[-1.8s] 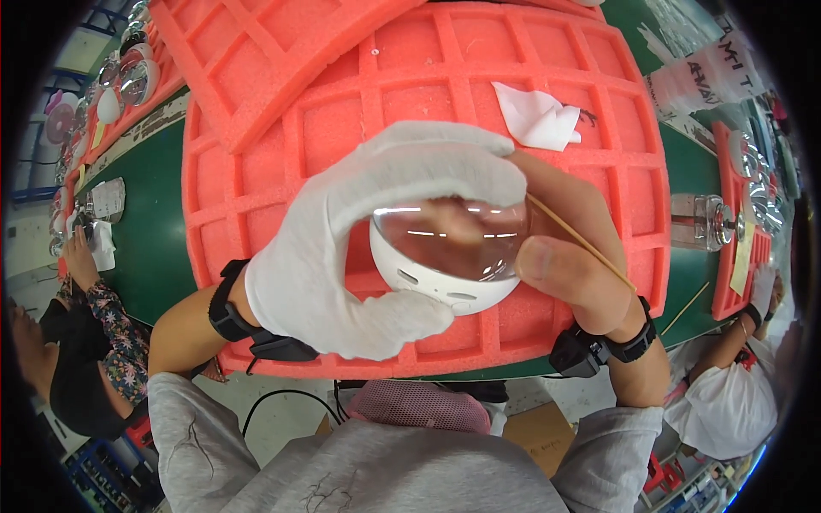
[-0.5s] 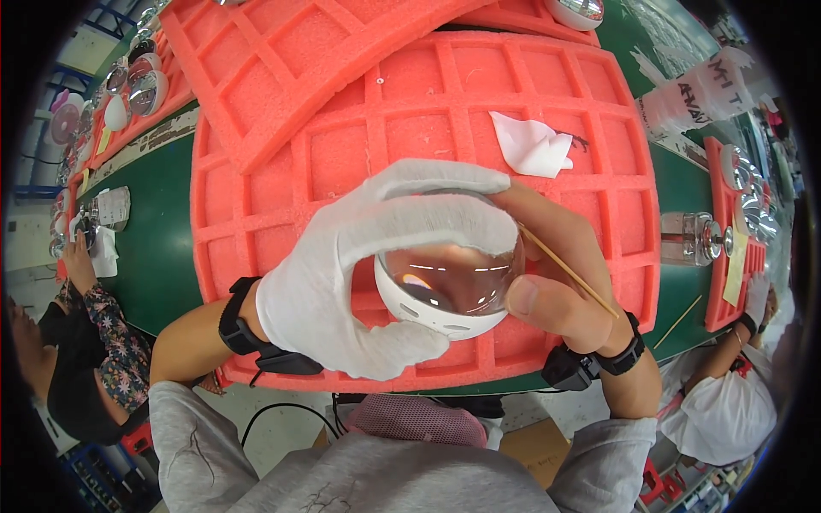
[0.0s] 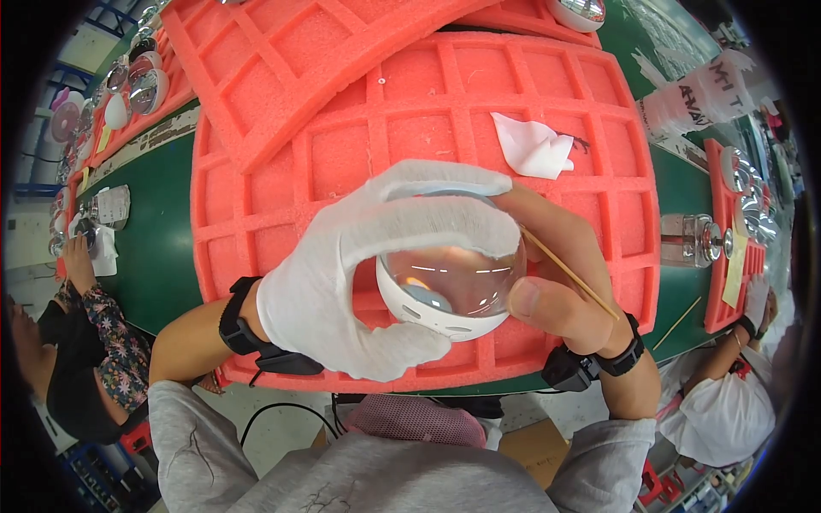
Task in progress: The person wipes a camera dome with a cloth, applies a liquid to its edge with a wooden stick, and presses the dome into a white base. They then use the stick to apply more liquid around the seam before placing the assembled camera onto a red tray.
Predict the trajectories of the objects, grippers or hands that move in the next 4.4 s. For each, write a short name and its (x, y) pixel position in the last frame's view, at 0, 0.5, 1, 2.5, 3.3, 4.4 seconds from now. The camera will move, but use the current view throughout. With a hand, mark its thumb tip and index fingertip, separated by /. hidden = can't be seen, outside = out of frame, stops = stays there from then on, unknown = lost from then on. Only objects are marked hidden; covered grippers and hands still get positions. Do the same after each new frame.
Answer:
white camera ball with mirrored dome: (450, 267) (452, 267) (451, 269) (465, 236) (418, 247) (449, 247)
thin wooden stick: (568, 272) (568, 271) (568, 273) (555, 251) (497, 214) (497, 214)
left hand: (434, 359)/(493, 239) (438, 364)/(498, 252) (438, 363)/(495, 247) (471, 291)/(500, 205) (425, 280)/(458, 240) (453, 291)/(491, 223)
right hand: (507, 295)/(461, 191) (509, 305)/(462, 188) (511, 306)/(459, 187) (493, 269)/(472, 186) (733, 250)/(730, 232) (726, 245)/(725, 243)

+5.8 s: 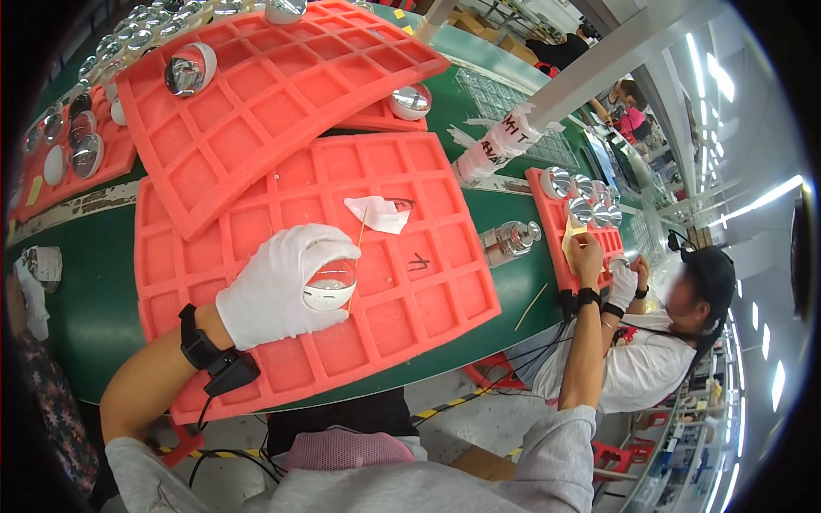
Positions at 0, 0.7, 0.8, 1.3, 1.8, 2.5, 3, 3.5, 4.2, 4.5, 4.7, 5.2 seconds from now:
white camera ball with mirrored dome: (327, 280) (324, 278) (326, 278) (334, 277) (342, 279) (344, 282) (344, 281) (344, 283) (344, 284) (342, 282) (342, 285) (335, 280)
right hand: (574, 239)/(576, 239) (582, 256)/(574, 252) (555, 273)/(546, 271) (400, 307)/(417, 296) (354, 292)/(348, 275) (358, 294)/(347, 279) (355, 298)/(355, 273) (365, 300)/(348, 285) (359, 288)/(344, 272) (351, 285)/(348, 260) (343, 295)/(362, 271) (335, 290)/(356, 262)

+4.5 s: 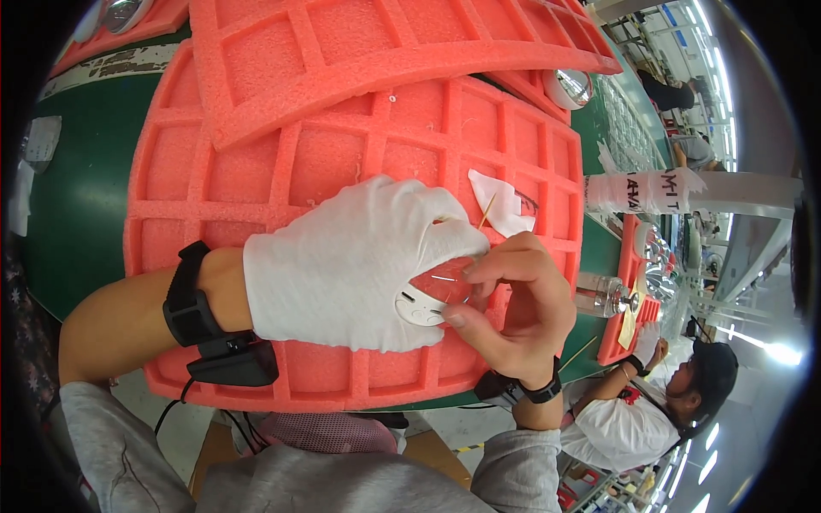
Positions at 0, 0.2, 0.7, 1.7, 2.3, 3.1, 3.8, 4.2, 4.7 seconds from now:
white camera ball with mirrored dome: outside outside outside outside outside outside outside (455, 262) (466, 256)
thin wooden stick: (485, 215) (485, 215) (476, 254) (446, 285) (444, 304) (441, 302) (437, 309) (430, 323) (430, 323)
right hand: (450, 302)/(470, 277) (433, 308)/(476, 292) (426, 301)/(471, 277) (475, 230)/(472, 246) (454, 258)/(457, 267) (441, 260)/(443, 264) (432, 251)/(432, 261) (460, 212)/(447, 193) (453, 315)/(464, 160)

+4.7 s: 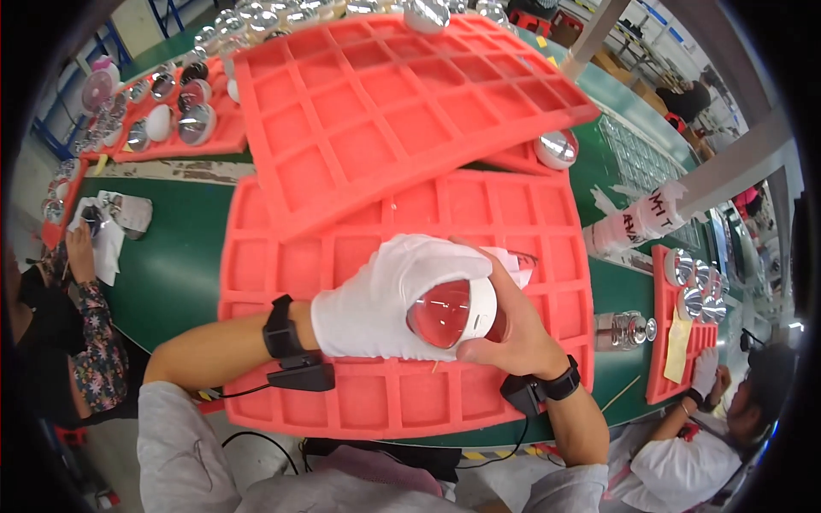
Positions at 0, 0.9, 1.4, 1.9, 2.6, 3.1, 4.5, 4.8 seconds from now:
white camera ball with mirrored dome: (453, 309) (456, 309) (458, 323) (469, 294) (462, 300) (450, 296) (394, 270) (402, 277)
thin wooden stick: (436, 363) (436, 363) (436, 363) (436, 363) hidden hidden (449, 307) (475, 323)
left hand: (449, 353)/(486, 269) (447, 361)/(487, 273) (461, 384)/(474, 271) (454, 348)/(497, 253) (477, 325)/(453, 220) (460, 357)/(458, 239) (386, 216)/(429, 209) (431, 285)/(435, 223)
right hand: (450, 353)/(457, 241) (455, 359)/(467, 236) (498, 280)/(437, 274) (507, 277)/(459, 262) (496, 272)/(444, 228) (471, 336)/(455, 251) (486, 304)/(484, 296) (487, 317)/(485, 313)

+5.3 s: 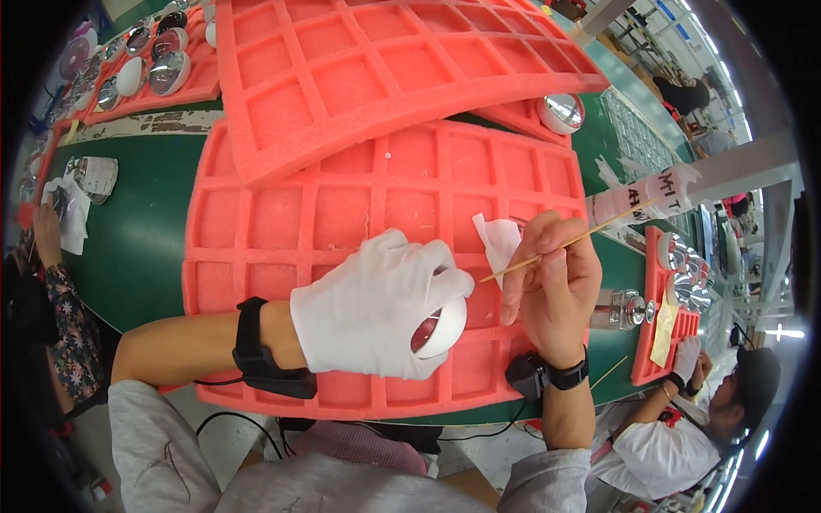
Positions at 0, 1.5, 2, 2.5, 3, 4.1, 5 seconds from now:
thin wooden stick: (567, 241) (563, 269) (544, 297) (566, 321) (557, 281) (562, 284) (545, 286)
left hand: (429, 352)/(453, 297) (438, 326)/(457, 298) (432, 337)/(431, 296) (433, 347)/(448, 304) (434, 346)/(448, 305) (423, 342)/(444, 299) (425, 336)/(434, 301)
right hand: (551, 247)/(539, 246) (500, 284)/(488, 281) (476, 318)/(467, 319) (451, 334)/(453, 326) (448, 322)/(443, 324) (448, 324)/(443, 323) (459, 316)/(449, 315)

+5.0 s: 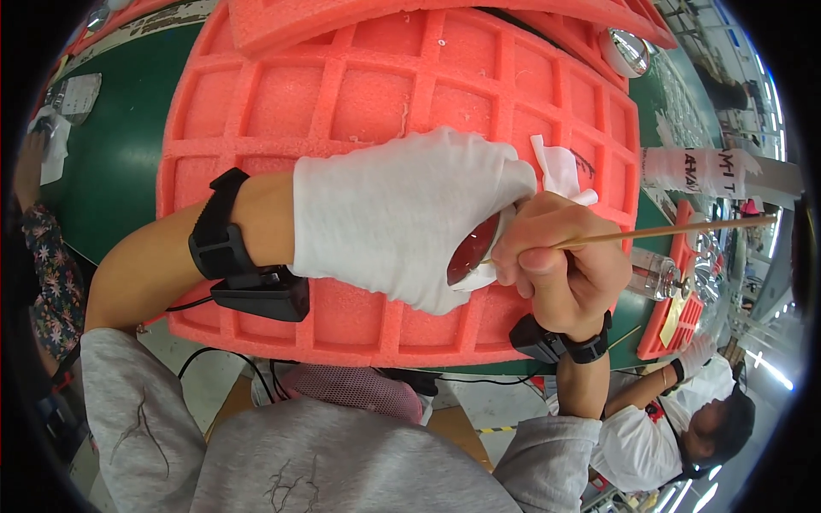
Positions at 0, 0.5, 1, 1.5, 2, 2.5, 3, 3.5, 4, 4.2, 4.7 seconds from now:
thin wooden stick: (629, 235) (619, 235) (613, 255) (617, 249) (608, 234) (610, 255) (616, 254) (613, 276) (612, 253) (597, 216) (599, 206)
left hand: (460, 269)/(477, 227) (460, 272)/(479, 229) (459, 276)/(483, 232) (458, 274)/(489, 226) (460, 275)/(492, 225) (461, 279)/(493, 236) (460, 278)/(489, 231) (456, 284)/(489, 237) (455, 279)/(489, 233) (455, 275)/(477, 231) (457, 275)/(476, 236)
right hand: (536, 252)/(510, 248) (530, 252)/(503, 247) (496, 275)/(486, 260) (526, 253)/(507, 251) (546, 248)/(517, 240) (505, 272)/(489, 259) (516, 260)/(494, 261) (489, 281)/(482, 267) (496, 269)/(481, 265) (494, 258)/(478, 257) (483, 259)/(494, 255)

